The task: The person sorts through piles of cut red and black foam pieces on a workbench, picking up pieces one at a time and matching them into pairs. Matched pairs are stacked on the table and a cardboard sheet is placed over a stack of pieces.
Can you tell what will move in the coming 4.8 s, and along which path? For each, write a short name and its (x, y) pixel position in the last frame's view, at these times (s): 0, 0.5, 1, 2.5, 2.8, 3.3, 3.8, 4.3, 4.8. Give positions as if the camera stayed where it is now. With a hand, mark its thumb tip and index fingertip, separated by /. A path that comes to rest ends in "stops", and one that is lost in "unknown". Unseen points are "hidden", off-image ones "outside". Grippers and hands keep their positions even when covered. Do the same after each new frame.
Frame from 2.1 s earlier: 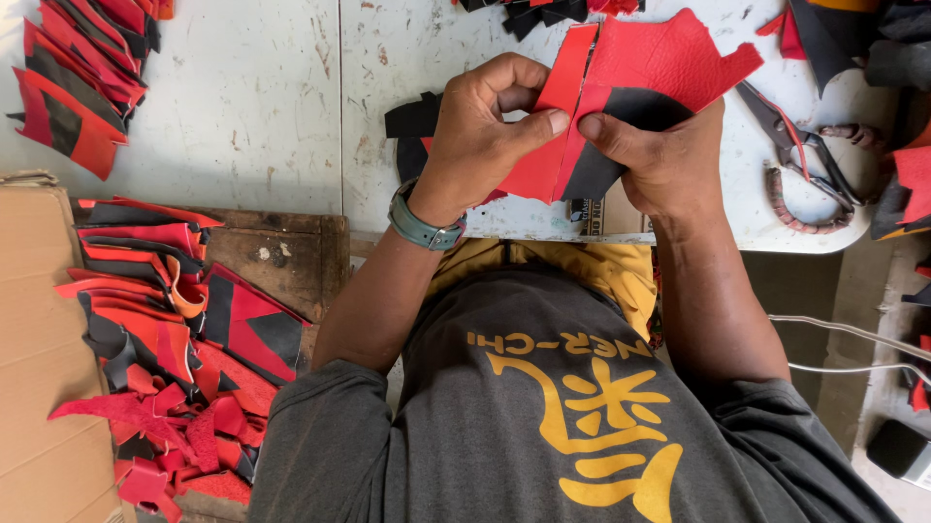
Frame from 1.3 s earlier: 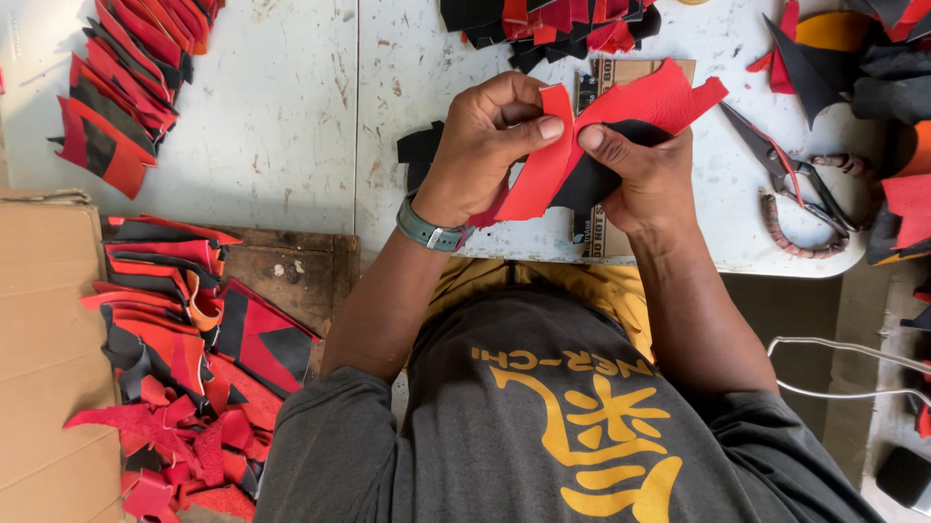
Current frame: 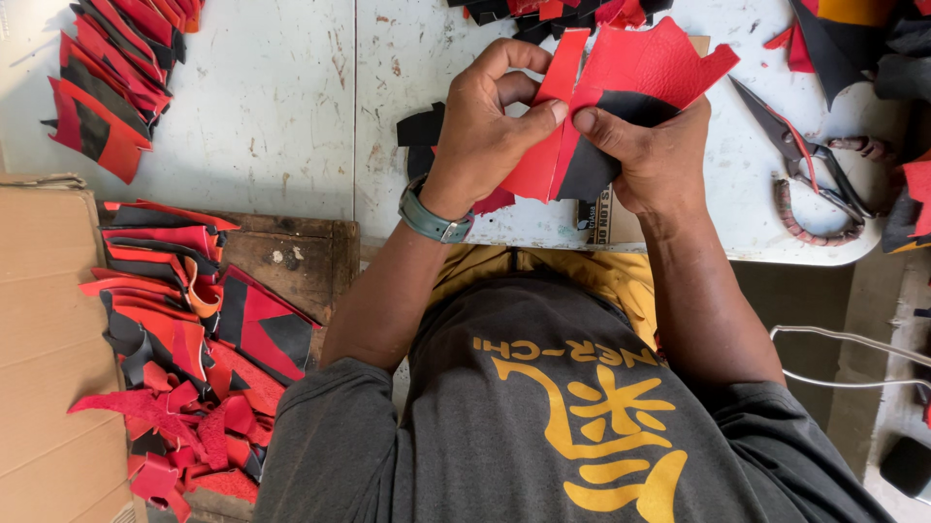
red piece with a black corner patch: (604, 109) (600, 110) (595, 113) (578, 150) (584, 151) (587, 159) (607, 170) (643, 145) (659, 149)
left hand: (563, 104)/(551, 64) (556, 85)/(558, 58) (555, 91)/(554, 54) (559, 99)/(568, 100) (572, 105)/(576, 96) (572, 134)/(583, 101) (597, 133)/(584, 135) (615, 139)/(615, 85) (616, 195)/(634, 132)
right hand: (578, 116)/(602, 70) (585, 104)/(608, 59) (575, 113)/(596, 65) (586, 116)/(599, 93) (590, 104)/(609, 105) (591, 142)/(608, 82) (618, 134)/(635, 71) (682, 158)/(742, 107) (663, 168)/(669, 110)

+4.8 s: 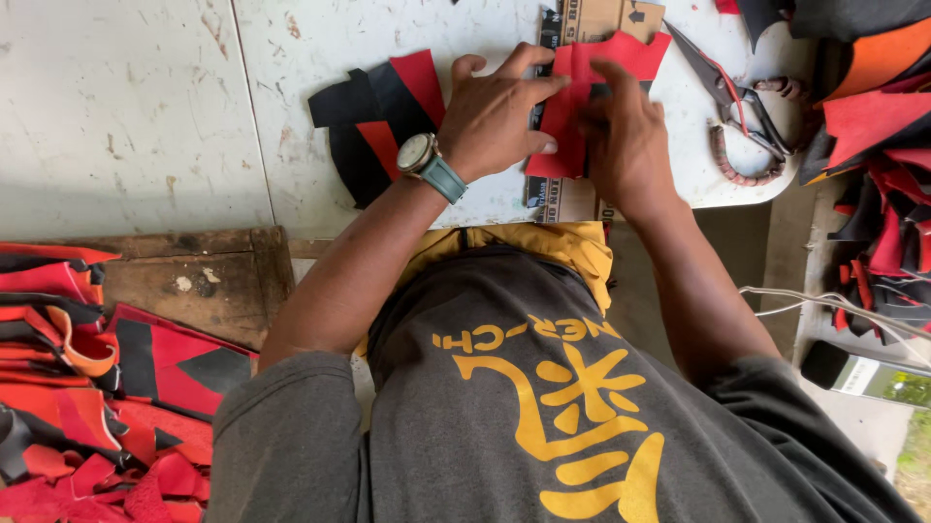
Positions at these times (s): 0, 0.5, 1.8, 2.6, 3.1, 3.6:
red piece with a black corner patch: (589, 102) (591, 106) (589, 97) (595, 101) (581, 93) (569, 93)
rounded black and red patchwork piece: (378, 123) (378, 123) (378, 123) (378, 123) (396, 132) (403, 131)
left hand: (550, 153)/(561, 84) (566, 149)/(570, 86) (542, 8)/(531, 8) (525, 98)/(516, 52) (424, 156)/(387, 77) (427, 113)/(396, 52)
right hand: (595, 121)/(599, 60) (616, 211)/(637, 159) (556, 145)/(646, 55) (586, 47)/(617, 6) (583, 120)/(636, 27) (589, 103)/(624, 40)

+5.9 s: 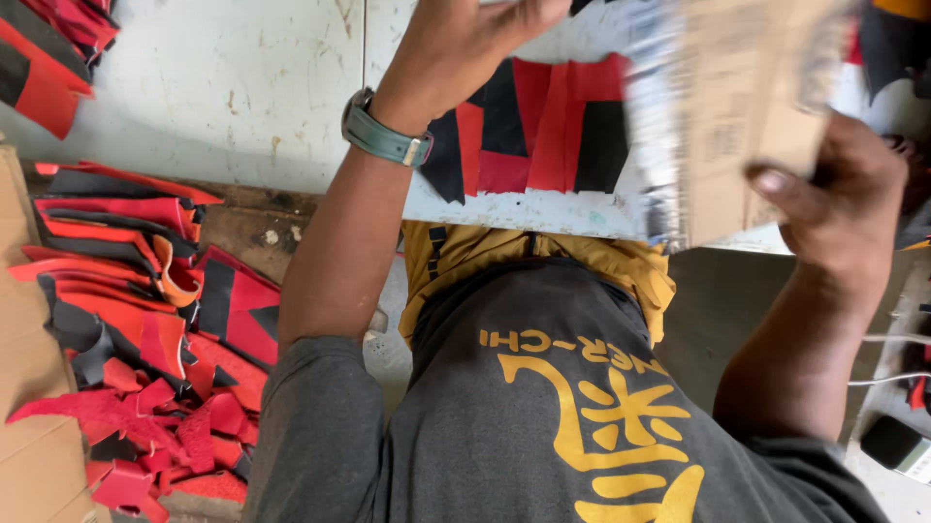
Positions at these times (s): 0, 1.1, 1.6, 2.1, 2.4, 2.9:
small printed cardboard sheet: (735, 109) (606, 64) (852, 179) (837, 163) (845, 168) (665, 96)
right hand: (755, 170)/(785, 117) (742, 41)/(749, 37) (887, 136)/(876, 138) (870, 143)/(851, 150) (884, 142)/(870, 143) (798, 94)/(798, 96)

